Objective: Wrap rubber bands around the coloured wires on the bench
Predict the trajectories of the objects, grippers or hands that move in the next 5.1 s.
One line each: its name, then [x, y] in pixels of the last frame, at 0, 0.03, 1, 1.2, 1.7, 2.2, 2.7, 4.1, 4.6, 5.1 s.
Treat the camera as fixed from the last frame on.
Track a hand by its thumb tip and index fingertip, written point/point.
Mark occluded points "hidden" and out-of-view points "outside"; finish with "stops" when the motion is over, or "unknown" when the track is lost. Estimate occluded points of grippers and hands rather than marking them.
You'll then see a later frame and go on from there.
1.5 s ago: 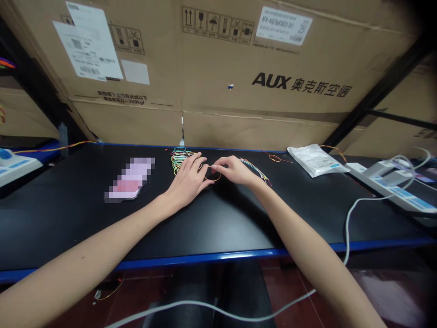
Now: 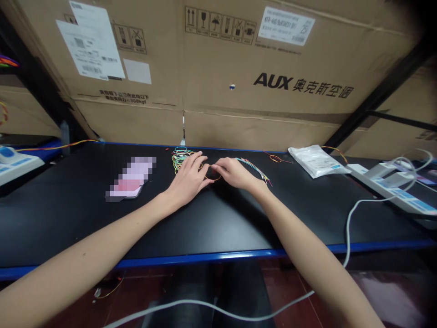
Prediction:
orange wire loop: [213, 172] [213, 172] [211, 170] [210, 169] [211, 172] [211, 171] [210, 171] [223, 168] [226, 168] [228, 167]
left hand: [211, 179]/[210, 169] [211, 179]/[210, 169] [208, 176]/[208, 163] [208, 176]/[209, 163] [207, 177]/[209, 166] [209, 178]/[209, 166] [209, 178]/[209, 168] [211, 178]/[206, 172] [214, 187]/[210, 181] [214, 187]/[211, 181]
right hand: [214, 166]/[214, 175] [214, 163]/[214, 173] [213, 165]/[212, 171] [212, 165]/[212, 168] [212, 168]/[212, 176] [212, 166]/[211, 168] [212, 165]/[213, 174] [228, 151]/[222, 158] [233, 147]/[230, 164] [224, 154]/[227, 164]

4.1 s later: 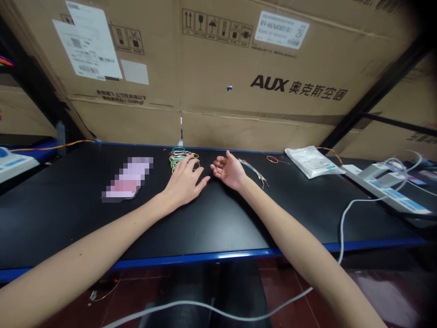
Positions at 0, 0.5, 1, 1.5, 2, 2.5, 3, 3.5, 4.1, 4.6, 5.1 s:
orange wire loop: [220, 169] [223, 169] [225, 167] [226, 166] [226, 165] [225, 164] [229, 161] [224, 162] [211, 167] [208, 170] [203, 166]
left hand: [208, 179]/[204, 172] [211, 187]/[208, 181] [212, 188]/[209, 182] [212, 188]/[209, 182] [213, 189]/[211, 184] [213, 189]/[212, 184] [212, 189]/[211, 184] [210, 184]/[208, 180] [209, 175]/[205, 164] [210, 177]/[205, 168] [204, 172]/[199, 163]
right hand: [226, 152]/[219, 159] [230, 148]/[227, 164] [221, 155]/[224, 164] [229, 152]/[226, 155] [229, 148]/[233, 165] [232, 150]/[226, 154] [234, 152]/[226, 150] [226, 155]/[221, 150] [214, 155]/[208, 148] [210, 158]/[205, 149] [209, 163]/[207, 164]

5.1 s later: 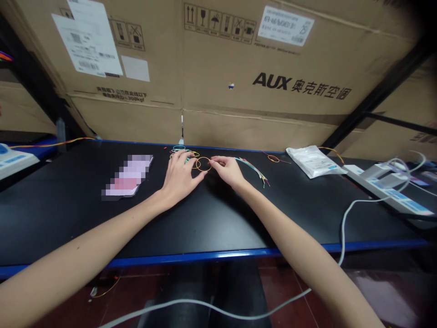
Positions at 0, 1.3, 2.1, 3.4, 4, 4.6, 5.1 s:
teal wire: [249, 164] [249, 164] [249, 164] hidden hidden hidden [249, 187]
left hand: [205, 171]/[199, 162] [189, 162]/[185, 152] [185, 160]/[182, 157] stops
right hand: [210, 162]/[208, 163] [205, 176]/[203, 176] [206, 177]/[203, 175] [230, 162]/[232, 158] [233, 163]/[232, 161] [235, 164]/[233, 165] [236, 147]/[233, 149]

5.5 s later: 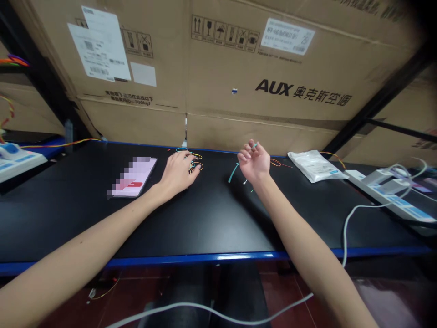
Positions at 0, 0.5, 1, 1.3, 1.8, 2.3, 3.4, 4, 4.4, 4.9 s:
teal wire: [236, 167] [221, 174] [216, 173] [211, 167] [212, 169] [216, 173] [218, 180] stops
left hand: [199, 166]/[197, 160] [221, 181]/[221, 189] [219, 178]/[220, 182] [213, 173]/[216, 176] [211, 174]/[216, 178] [217, 182]/[220, 186] [222, 178]/[227, 185] [220, 181]/[225, 188] stops
right hand: [253, 142]/[249, 143] [238, 149]/[231, 148] [229, 149]/[217, 146] [210, 163]/[207, 164] [224, 150]/[221, 155] [229, 151]/[228, 150] [227, 148]/[221, 151] stops

